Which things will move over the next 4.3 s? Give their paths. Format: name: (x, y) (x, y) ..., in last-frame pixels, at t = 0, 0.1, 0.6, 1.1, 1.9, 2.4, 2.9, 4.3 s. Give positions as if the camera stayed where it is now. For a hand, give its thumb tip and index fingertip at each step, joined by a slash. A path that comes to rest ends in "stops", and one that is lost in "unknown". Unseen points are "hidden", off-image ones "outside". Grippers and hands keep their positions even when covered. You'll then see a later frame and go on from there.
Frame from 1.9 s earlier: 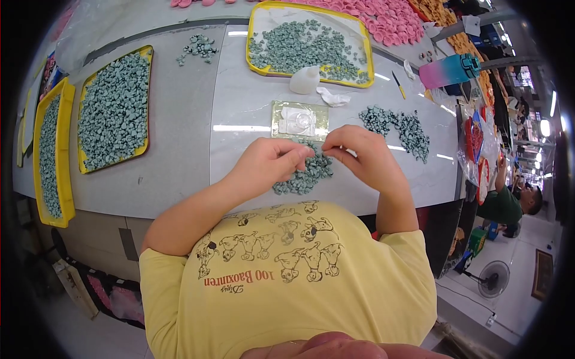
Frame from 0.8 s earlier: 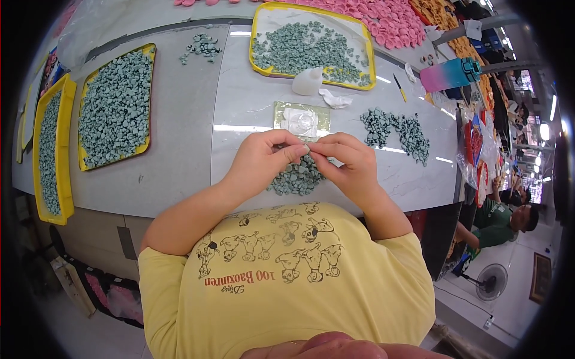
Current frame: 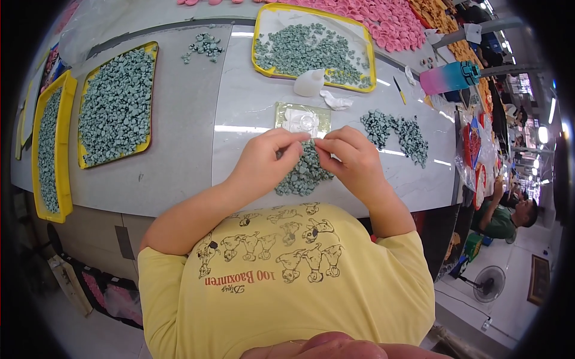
small teal and black plastic piece: (312, 140) (315, 131) (303, 124) (303, 122) (297, 125) (306, 121) (299, 128) (292, 140)
left hand: (300, 150)/(307, 145) (292, 138)/(300, 129) (285, 127)/(285, 126) (283, 119)/(283, 115) (280, 120)/(280, 116) (291, 129)/(292, 136) (286, 123)/(284, 143) (280, 126)/(282, 145)
right hand: (319, 151)/(319, 143) (320, 142)/(319, 133) (316, 141)/(306, 128) (321, 138)/(312, 126) (303, 133)/(303, 126) (315, 121)/(308, 123) (304, 133)/(303, 122) (297, 148)/(295, 139)

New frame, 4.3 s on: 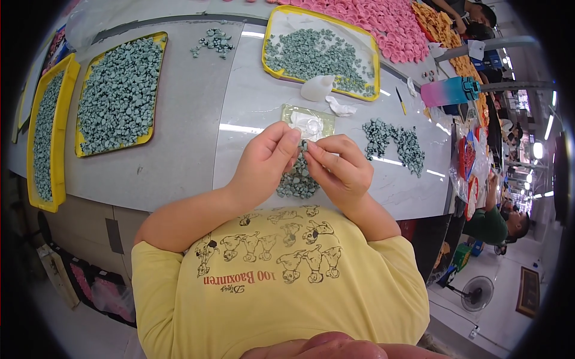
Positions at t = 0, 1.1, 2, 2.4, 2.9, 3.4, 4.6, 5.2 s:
crumpled white tissue: (340, 108) (340, 108) (340, 108) (336, 104) (342, 100) (353, 113) (311, 127) (336, 97)
small teal and black plastic piece: (304, 145) (302, 143) hidden hidden hidden hidden (298, 128) (298, 125)
left hand: (294, 131)/(294, 150) (294, 139)/(289, 148) (292, 126)/(280, 151) (292, 125)/(275, 152) (290, 114)/(292, 136) (284, 121)/(282, 133) (291, 128)/(288, 129) (290, 128)/(287, 124)
right hand: (307, 153)/(308, 145) (301, 155)/(303, 145) (324, 143)/(324, 135) (348, 116)/(345, 104) (344, 108)/(345, 100) (356, 104)/(358, 107) (318, 149)/(313, 131) (343, 104)/(340, 92)

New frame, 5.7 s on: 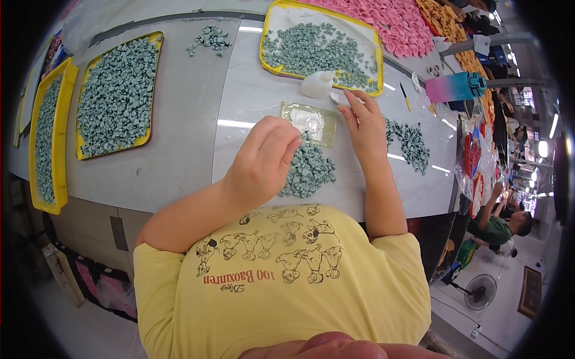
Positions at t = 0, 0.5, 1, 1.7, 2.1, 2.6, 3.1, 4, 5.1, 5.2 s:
crumpled white tissue: (339, 99) (338, 102) (298, 125) (296, 125) (326, 111) (322, 107) (322, 111) (338, 99) stops
left hand: (298, 143)/(297, 135) (297, 144)/(299, 137) (283, 142)/(287, 140) (283, 143)/(287, 139) (284, 141)/(284, 137) (281, 145)/(288, 139) (291, 147)/(292, 139) (294, 149)/(295, 141) (293, 165)/(300, 151) (291, 156)/(297, 142)
right hand: (342, 107)/(347, 94) (346, 110)/(343, 97) (313, 154)/(298, 131) (313, 153)/(299, 133) (333, 136)/(324, 116) (329, 131)/(323, 115) (338, 120)/(334, 104) (342, 114)/(344, 102) (316, 156)/(313, 146) (315, 151)/(311, 142)

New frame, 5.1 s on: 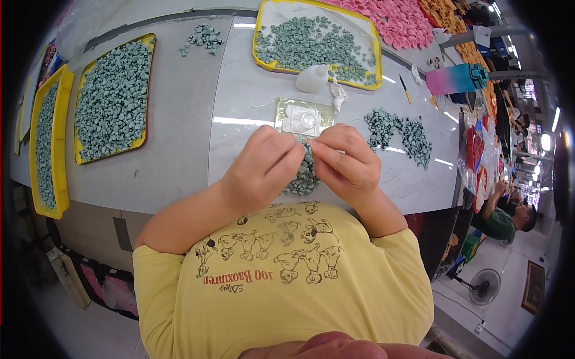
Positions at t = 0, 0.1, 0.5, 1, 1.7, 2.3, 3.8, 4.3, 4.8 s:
left hand: (293, 164)/(300, 149) (291, 155)/(297, 140) (287, 156)/(299, 137) (286, 155)/(302, 137) (294, 134)/(295, 126) (235, 100)/(226, 101) (301, 104)/(310, 96) (316, 105)/(314, 99) (320, 116)/(325, 112)
right hand: (317, 154)/(314, 143) (316, 149)/(311, 139) (316, 145)/(312, 131) (315, 147)/(309, 134) (337, 130)/(331, 118) (381, 120)/(378, 109) (378, 158)/(376, 141) (400, 144)/(401, 132) (397, 140)/(394, 130)

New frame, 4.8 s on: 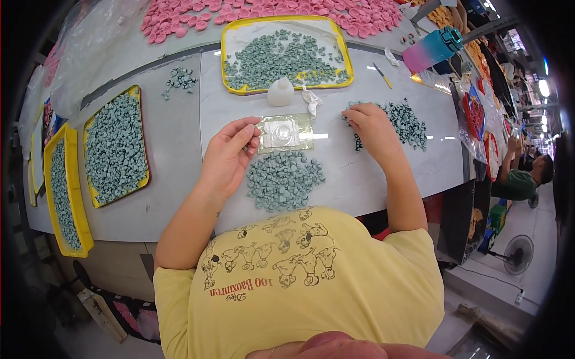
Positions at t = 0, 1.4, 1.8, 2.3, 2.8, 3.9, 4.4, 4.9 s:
small teal and black plastic piece: hidden hidden (262, 132) (256, 136) (256, 135) (242, 147) stops
small teal plastic cap: hidden hidden hidden hidden (239, 140) (234, 148) (237, 153) (239, 152)
left hand: (248, 127)/(256, 120) (243, 136)/(248, 131) (235, 139)/(241, 134) (231, 139)/(237, 138) (233, 143)/(236, 138) (227, 146)/(232, 160) (229, 150)/(234, 165) (232, 156)/(237, 162)
right hand: (355, 123)/(348, 114) (311, 136)/(305, 129) (280, 144)/(265, 133) (273, 146)/(260, 137) (269, 142)/(261, 135) (251, 154)/(246, 148) (247, 161)/(243, 153) (249, 159)/(244, 153)

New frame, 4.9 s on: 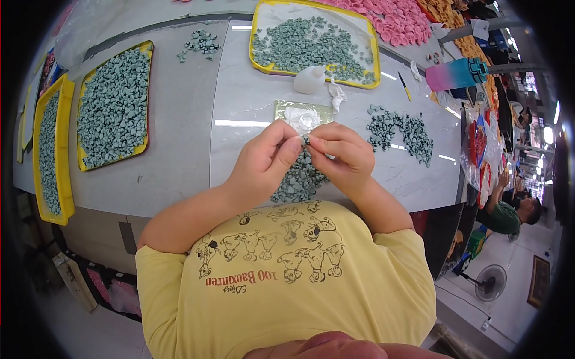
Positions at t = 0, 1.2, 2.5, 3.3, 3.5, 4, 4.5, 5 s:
small teal and black plastic piece: hidden (356, 120) (317, 123) (317, 128) (317, 128) (318, 121) (320, 127) (311, 134)
left hand: (297, 142)/(296, 150) (273, 107)/(281, 104) (285, 123)/(290, 117) (289, 128)/(291, 125) (292, 129)/(293, 135) (285, 123)/(289, 131) (293, 130)/(298, 137) (294, 135)/(297, 145)
right hand: (309, 149)/(312, 142) (356, 127)/(358, 118) (333, 140)/(322, 126) (324, 137)/(324, 128) (324, 131)/(323, 133) (324, 127)/(326, 126) (327, 129)/(326, 130) (316, 139)/(320, 136)

